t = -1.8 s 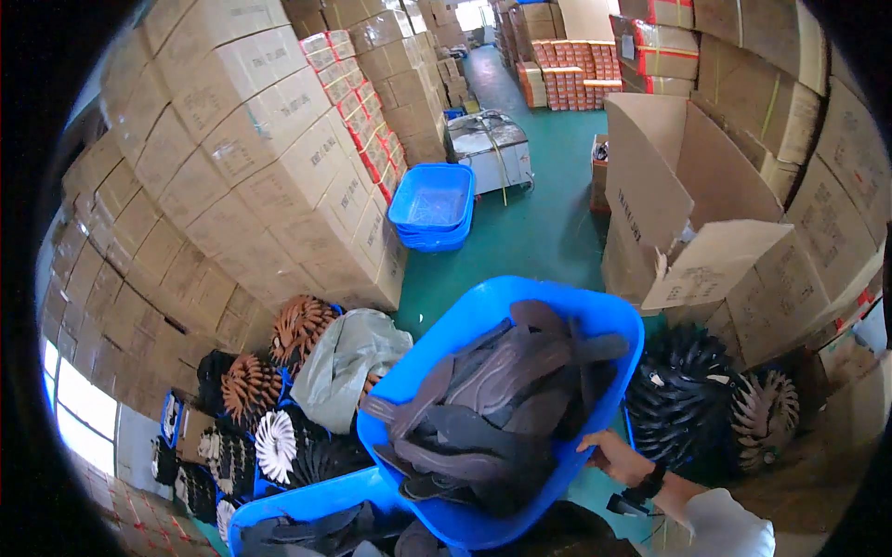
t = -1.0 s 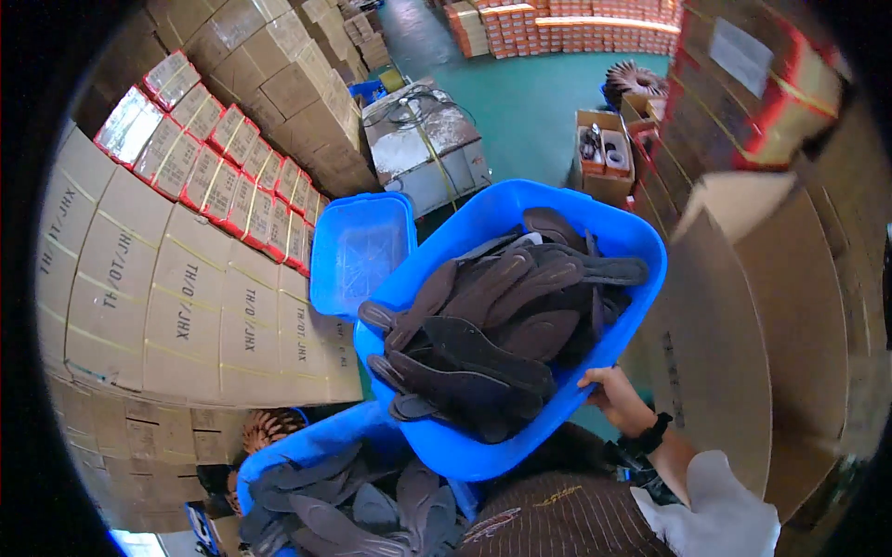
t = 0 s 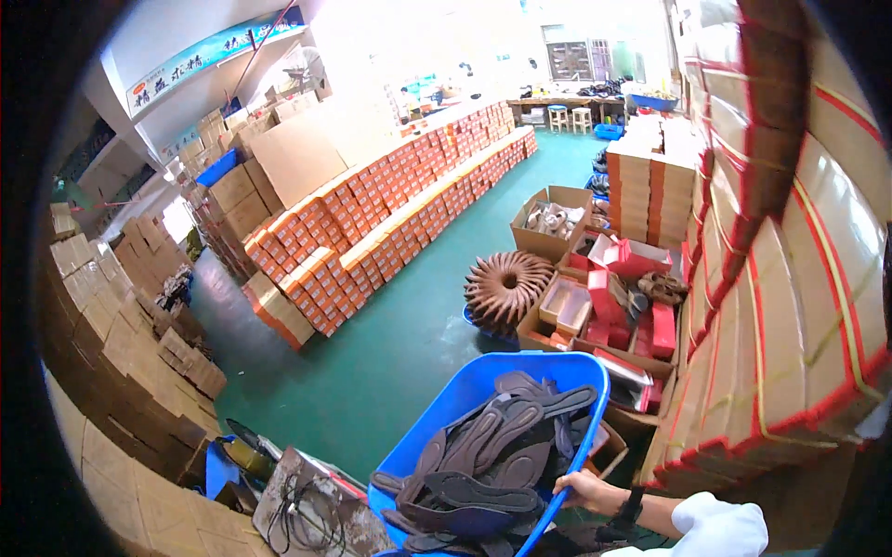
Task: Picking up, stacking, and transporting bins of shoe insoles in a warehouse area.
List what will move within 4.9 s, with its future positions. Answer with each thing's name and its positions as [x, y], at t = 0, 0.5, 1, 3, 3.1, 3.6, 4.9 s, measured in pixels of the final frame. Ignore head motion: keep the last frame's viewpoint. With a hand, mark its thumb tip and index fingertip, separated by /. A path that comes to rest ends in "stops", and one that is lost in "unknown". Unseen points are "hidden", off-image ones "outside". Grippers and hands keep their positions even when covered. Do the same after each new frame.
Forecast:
blue plastic bin of dark insoles: [491, 457] [455, 326] [462, 262] [540, 138] [541, 136] [556, 124] [577, 107]
blue plastic bin of dark insoles: outside [339, 434] [326, 344] [464, 159] [466, 158] [485, 144] [522, 121]
left hand: outside [219, 474]/[207, 476] [237, 357]/[228, 365] [431, 139]/[428, 138] [432, 138]/[429, 137] [456, 123]/[453, 122] [501, 105]/[498, 104]
right hand: [557, 485]/[559, 489] [494, 352]/[494, 355] [476, 280]/[476, 282] [539, 140]/[539, 140] [540, 138]/[540, 139] [556, 124]/[556, 125] [579, 107]/[579, 107]

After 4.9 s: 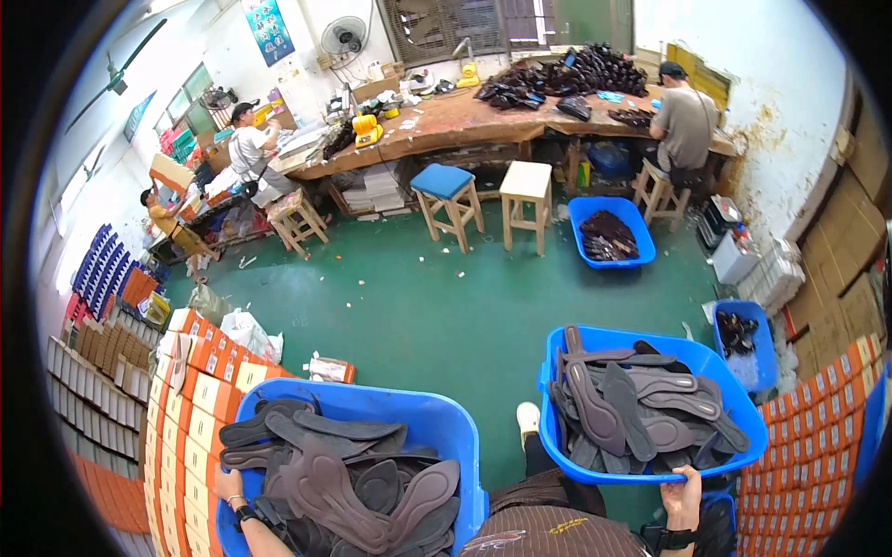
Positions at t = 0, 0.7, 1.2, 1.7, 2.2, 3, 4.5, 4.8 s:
blue plastic bin of dark insoles: [647, 405] [569, 222] [540, 168] [536, 154] [540, 176] [549, 179] [545, 169] [545, 169]
blue plastic bin of dark insoles: [353, 480] [351, 300] [369, 242] [363, 199] [369, 185] [361, 199] [363, 168] [381, 131]
left hand: [231, 472]/[218, 462] [248, 335]/[238, 335] [272, 262]/[261, 262] [296, 212]/[285, 211] [307, 192]/[298, 194] [287, 203]/[280, 207] [294, 178]/[288, 175] [316, 158]/[310, 155]
right hand: [679, 469]/[684, 473] [606, 242]/[611, 245] [563, 179]/[568, 177] [542, 165]/[545, 167] [534, 201]/[539, 205] [544, 201]/[547, 212] [427, 155]/[428, 165] [424, 166]/[423, 174]

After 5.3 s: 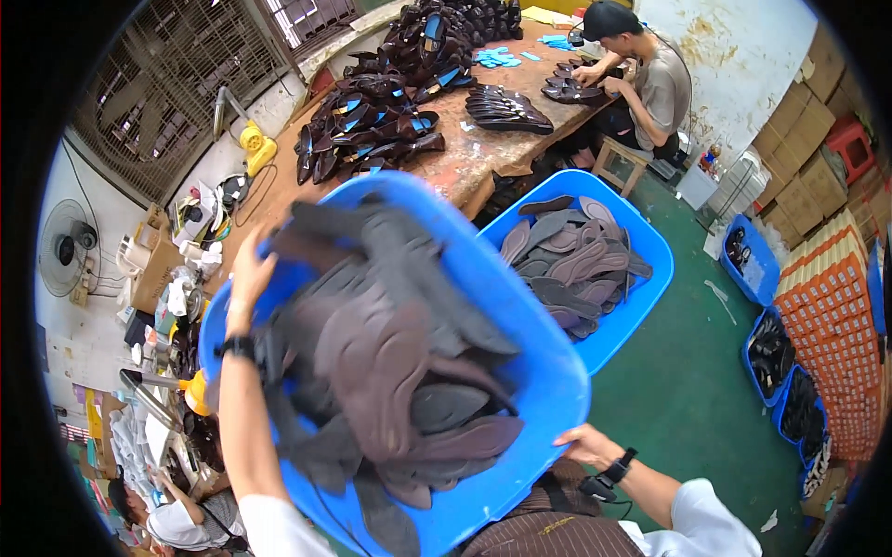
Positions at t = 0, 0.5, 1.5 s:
blue plastic bin of dark insoles: [397, 369] [600, 249] [527, 237]
left hand: [269, 254]/[262, 223] [330, 301]/[322, 249] [304, 368]/[294, 358]
right hand: [555, 440]/[543, 425] [637, 354]/[635, 349] [481, 338]/[484, 328]

